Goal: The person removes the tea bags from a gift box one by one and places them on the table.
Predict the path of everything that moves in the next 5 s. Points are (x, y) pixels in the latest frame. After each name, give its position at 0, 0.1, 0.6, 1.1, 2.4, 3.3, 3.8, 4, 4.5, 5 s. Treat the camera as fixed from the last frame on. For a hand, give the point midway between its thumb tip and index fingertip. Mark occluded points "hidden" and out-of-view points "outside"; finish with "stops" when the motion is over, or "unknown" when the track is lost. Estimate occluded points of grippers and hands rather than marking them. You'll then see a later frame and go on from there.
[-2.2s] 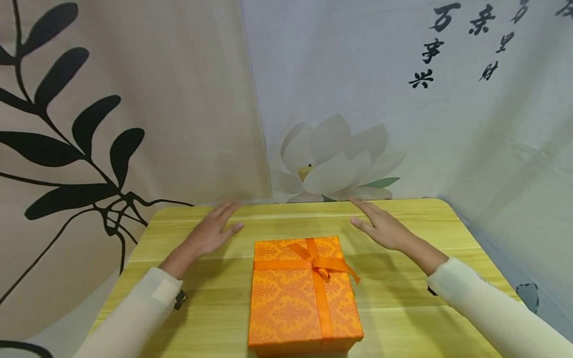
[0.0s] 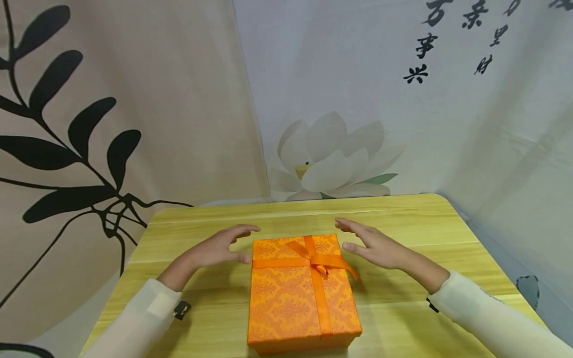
orange box lid with ribbon bow: (302, 286) (302, 286) (302, 286) (300, 287) (297, 284) (297, 280) (296, 269) (293, 265) (284, 257) (274, 250)
left hand: (252, 243) (252, 245) (255, 251) (255, 254) (255, 250) (254, 249) (252, 240) (248, 235) (240, 226) (236, 217)
right hand: (333, 232) (332, 233) (331, 242) (330, 250) (331, 248) (329, 243) (330, 230) (328, 225) (324, 219) (320, 219)

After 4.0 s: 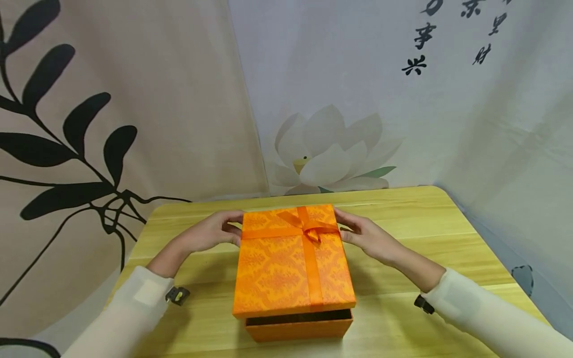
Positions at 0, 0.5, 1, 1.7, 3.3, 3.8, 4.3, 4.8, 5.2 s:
orange box lid with ribbon bow: (292, 259) (283, 251) (273, 245) (268, 237) (197, 253) (185, 259) (189, 260) (190, 259) (183, 257)
orange gift box base: (298, 326) (298, 326) (298, 326) (298, 326) (283, 296) (283, 293) (287, 294) (296, 293) (298, 290)
left hand: (248, 230) (239, 221) (235, 213) (224, 215) (158, 234) (151, 242) (155, 243) (157, 238) (150, 235)
right hand: (327, 219) (322, 213) (319, 213) (312, 210) (246, 223) (236, 230) (237, 235) (236, 237) (224, 239)

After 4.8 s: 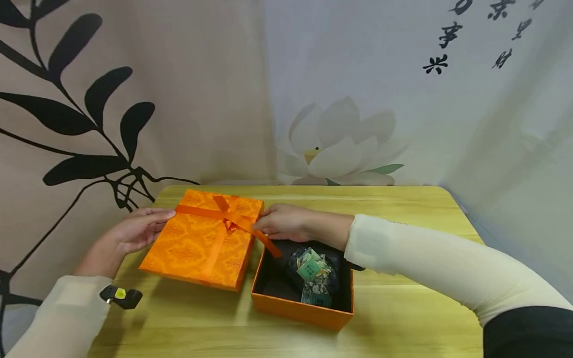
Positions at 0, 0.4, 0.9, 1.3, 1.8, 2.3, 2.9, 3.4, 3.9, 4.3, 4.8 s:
orange box lid with ribbon bow: (205, 239) (199, 236) (188, 240) (181, 247) (188, 251) (192, 257) (196, 257) (202, 254) stops
left hand: (172, 217) (164, 214) (154, 218) (154, 226) (161, 236) (163, 241) (158, 228) (159, 226) (153, 213) (197, 200) (271, 205)
right hand: (250, 221) (239, 222) (228, 217) (220, 221) (219, 227) (219, 231) (219, 220) (223, 217) (221, 212) (247, 208) (287, 222)

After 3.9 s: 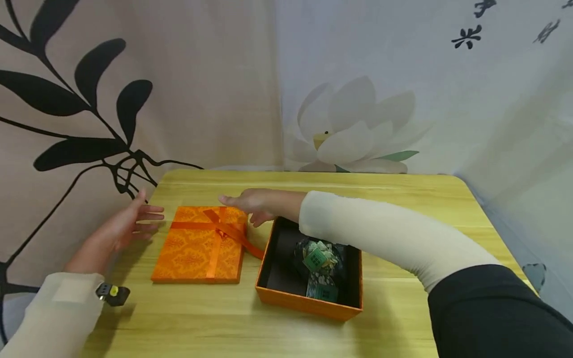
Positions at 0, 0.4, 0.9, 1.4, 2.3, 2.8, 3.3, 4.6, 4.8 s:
tea bag with green label: (318, 258) (318, 258) (318, 258) (318, 258) (320, 257) (323, 259) (318, 267) (395, 187) (399, 191)
left hand: (154, 201) (199, 188) (277, 195) (281, 203) stops
right hand: (223, 202) (250, 199) (294, 215) (306, 231) (304, 244) (313, 246) (303, 251) (397, 177) (403, 182)

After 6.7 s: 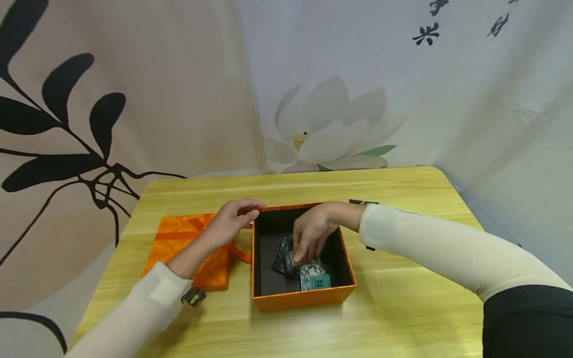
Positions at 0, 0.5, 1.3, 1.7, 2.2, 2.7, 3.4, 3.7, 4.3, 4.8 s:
tea bag with teal label: (315, 279) (316, 279) (316, 279) (309, 278) (305, 251) (354, 214) (374, 219) (369, 228) (369, 237) (369, 237)
right hand: (291, 260) (299, 263) (304, 268) (298, 263) (295, 232) (348, 198) (377, 211) (375, 220) (378, 219) (309, 221)

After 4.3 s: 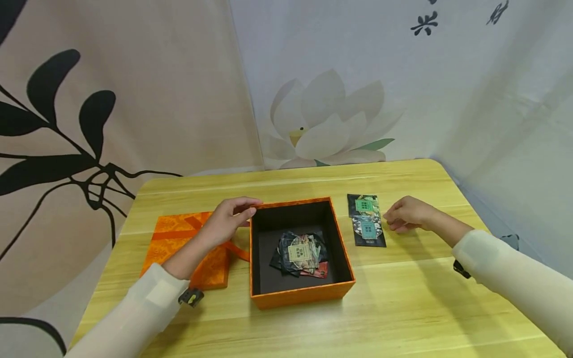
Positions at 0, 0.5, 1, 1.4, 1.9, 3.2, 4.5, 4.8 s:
tea bag with beige label: (301, 253) (301, 253) (303, 256) (302, 257) (302, 259) (292, 268) (300, 283) (300, 283)
right hand: (377, 214) (307, 218) (289, 245) (292, 249) (293, 252) (281, 250) (284, 269) (284, 272)

